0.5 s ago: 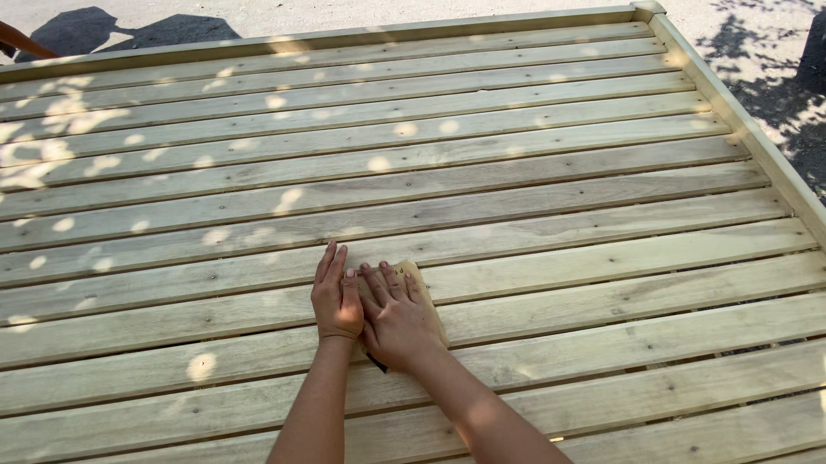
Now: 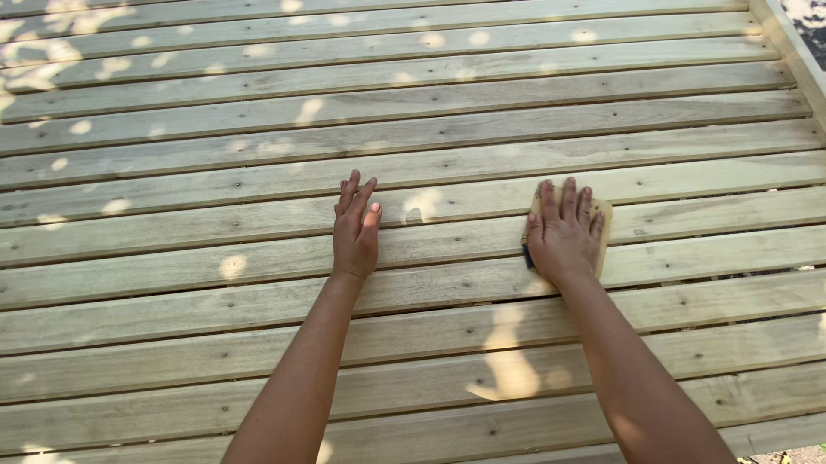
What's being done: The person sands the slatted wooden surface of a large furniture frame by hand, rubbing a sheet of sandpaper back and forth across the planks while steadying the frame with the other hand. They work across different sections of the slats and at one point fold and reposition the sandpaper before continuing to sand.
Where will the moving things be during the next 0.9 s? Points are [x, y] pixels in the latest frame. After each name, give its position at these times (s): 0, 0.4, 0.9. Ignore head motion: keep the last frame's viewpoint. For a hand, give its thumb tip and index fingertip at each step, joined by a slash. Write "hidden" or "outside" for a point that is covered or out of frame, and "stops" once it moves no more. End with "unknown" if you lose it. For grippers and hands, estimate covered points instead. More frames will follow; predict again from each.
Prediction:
tan sheet of sandpaper: [569, 238] [435, 310] [534, 255]
left hand: [376, 205]/[376, 181] [389, 252]/[382, 224] [490, 294]/[477, 265]
right hand: [533, 213]/[548, 179] [395, 317]/[388, 275] [534, 287]/[584, 253]

